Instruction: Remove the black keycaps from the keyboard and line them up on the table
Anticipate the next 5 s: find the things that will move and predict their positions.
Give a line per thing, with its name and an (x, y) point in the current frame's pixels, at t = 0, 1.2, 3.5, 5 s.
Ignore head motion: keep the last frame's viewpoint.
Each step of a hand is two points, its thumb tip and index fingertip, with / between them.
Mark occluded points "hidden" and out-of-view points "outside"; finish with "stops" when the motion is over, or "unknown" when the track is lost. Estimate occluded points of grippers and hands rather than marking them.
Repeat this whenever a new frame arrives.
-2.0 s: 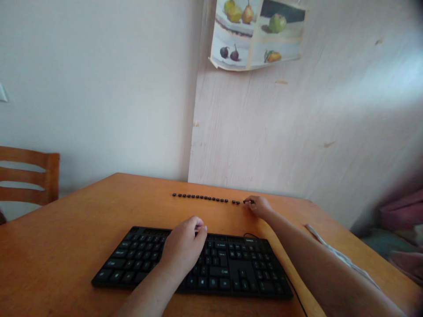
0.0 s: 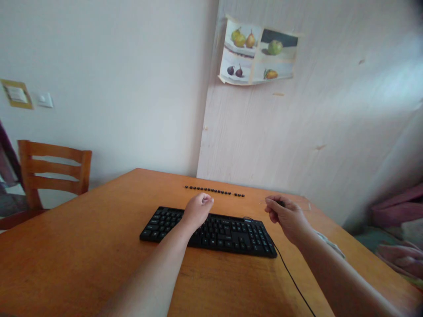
wire keycap puller with black handle: (280, 203) (184, 202) (166, 202) (179, 190)
left hand: (213, 200)/(212, 201) (151, 187)/(168, 198) unknown
right hand: (267, 200)/(269, 202) (175, 201)/(178, 208) (158, 204)/(161, 208) (169, 188)/(172, 193)

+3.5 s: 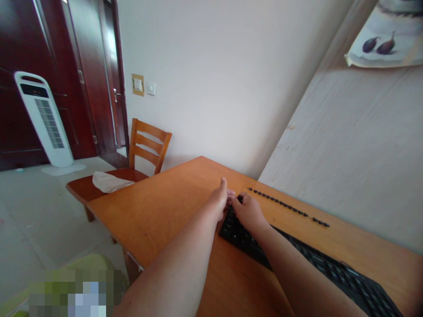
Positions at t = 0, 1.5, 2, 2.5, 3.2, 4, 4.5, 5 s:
wire keycap puller with black handle: (240, 200) (262, 192) (252, 201) (271, 195) (257, 193) (255, 193) (268, 187) (274, 194)
black keycap: hidden (242, 198) (243, 195) (262, 191) (250, 192) stops
right hand: (232, 199)/(233, 204) (251, 187)/(250, 193) (244, 200)/(244, 195) (263, 195)/(263, 193) (253, 195)/(252, 195) (251, 194)/(250, 194) (261, 186)/(258, 186) (264, 194)/(264, 194)

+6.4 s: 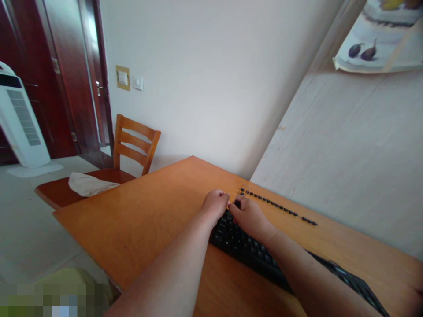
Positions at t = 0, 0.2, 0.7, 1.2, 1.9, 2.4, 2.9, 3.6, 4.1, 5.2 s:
wire keycap puller with black handle: (237, 204) (239, 204) (237, 207) (242, 206) (259, 201) (260, 200) (250, 205) (260, 197) (253, 197) (262, 192)
black keycap: hidden hidden hidden hidden (238, 206) (239, 201) (238, 200) (254, 196) (248, 195) (247, 196)
left hand: (227, 198)/(229, 202) (227, 198)/(229, 202) (227, 198)/(229, 202) (228, 198)/(229, 202) (232, 199)/(234, 201) (239, 202)/(240, 200) (238, 202)/(238, 196) (230, 197)/(231, 199) stops
right hand: (230, 205)/(233, 211) (231, 206)/(232, 210) (229, 207)/(232, 213) (233, 207)/(235, 212) (247, 198)/(248, 203) (249, 194)/(248, 197) (240, 204)/(242, 200) (256, 199)/(256, 199) (250, 197)/(250, 197) (256, 191)/(255, 191)

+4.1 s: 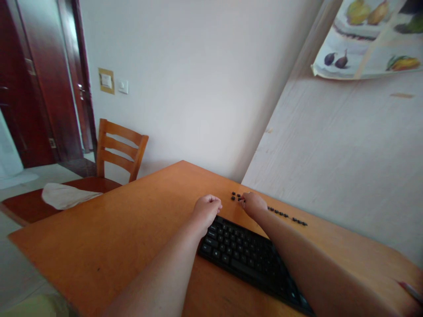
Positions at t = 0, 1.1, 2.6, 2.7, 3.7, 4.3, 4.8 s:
wire keycap puller with black handle: (244, 201) (252, 195) (232, 216) (232, 216) (252, 209) (240, 214) (256, 203)
black keycap: hidden hidden hidden hidden (235, 214) (234, 210) (250, 200)
left hand: (220, 203)/(221, 205) (220, 204)/(222, 206) (220, 206)/(223, 207) (220, 205)/(223, 208) (233, 211)/(233, 209) (231, 209)/(230, 202) (222, 203)/(221, 201)
right hand: (241, 201)/(241, 201) (247, 195)/(245, 195) (225, 217)/(226, 224) (225, 217)/(226, 223) (241, 203)/(242, 209) (234, 213)/(232, 208) (251, 204)/(251, 202)

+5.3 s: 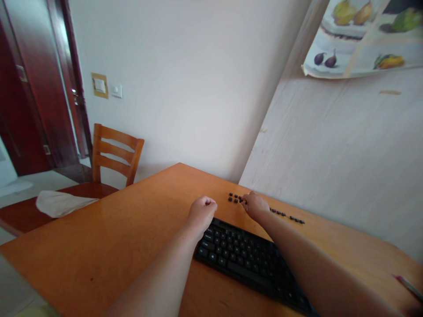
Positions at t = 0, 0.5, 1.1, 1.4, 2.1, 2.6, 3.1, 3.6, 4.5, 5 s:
wire keycap puller with black handle: (245, 203) (244, 203) (242, 202) (244, 203) (247, 199) (254, 210) (240, 218) (236, 220) (258, 216) (254, 217)
left hand: (215, 206)/(216, 207) (215, 207)/(217, 208) (216, 207)/(217, 208) (215, 207)/(217, 208) (215, 207)/(217, 208) (216, 207)/(217, 209) (216, 208)/(218, 210) (217, 209)/(218, 211) (228, 215)/(231, 213) (228, 214)/(230, 213)
right hand: (244, 202)/(243, 201) (243, 203)/(242, 203) (241, 202)/(240, 201) (242, 203)/(241, 202) (241, 199)/(243, 200) (240, 210)/(244, 216) (228, 221)/(233, 227) (229, 222)/(229, 226) (245, 211)/(248, 220) (244, 214)/(238, 209)

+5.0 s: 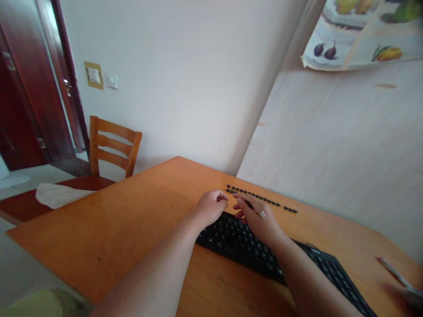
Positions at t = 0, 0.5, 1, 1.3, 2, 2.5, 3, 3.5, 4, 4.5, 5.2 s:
wire keycap puller with black handle: (249, 205) (240, 234) (256, 205) (253, 207) (248, 211) (248, 210) (258, 199) (250, 194) (245, 195) (245, 196) (254, 191)
black keycap: (233, 204) (236, 201) (239, 198) (236, 198) (235, 202) (235, 203) (247, 194) (243, 193) (239, 193) stops
left hand: (225, 203)/(228, 202) (224, 201)/(226, 202) (238, 203)/(239, 200) (237, 202)/(235, 199) (233, 206)/(237, 201) (233, 205)/(235, 202) (222, 196)/(223, 196) (217, 194)/(219, 196) stops
right hand: (240, 202)/(235, 198) (235, 245)/(234, 239) (244, 200)/(237, 199) (241, 201)/(234, 197) (239, 208)/(232, 197) (239, 208)/(235, 201) (250, 198)/(248, 194) (245, 195)/(243, 193) (242, 195)/(240, 193) (242, 195)/(240, 193) (247, 189)/(245, 188)

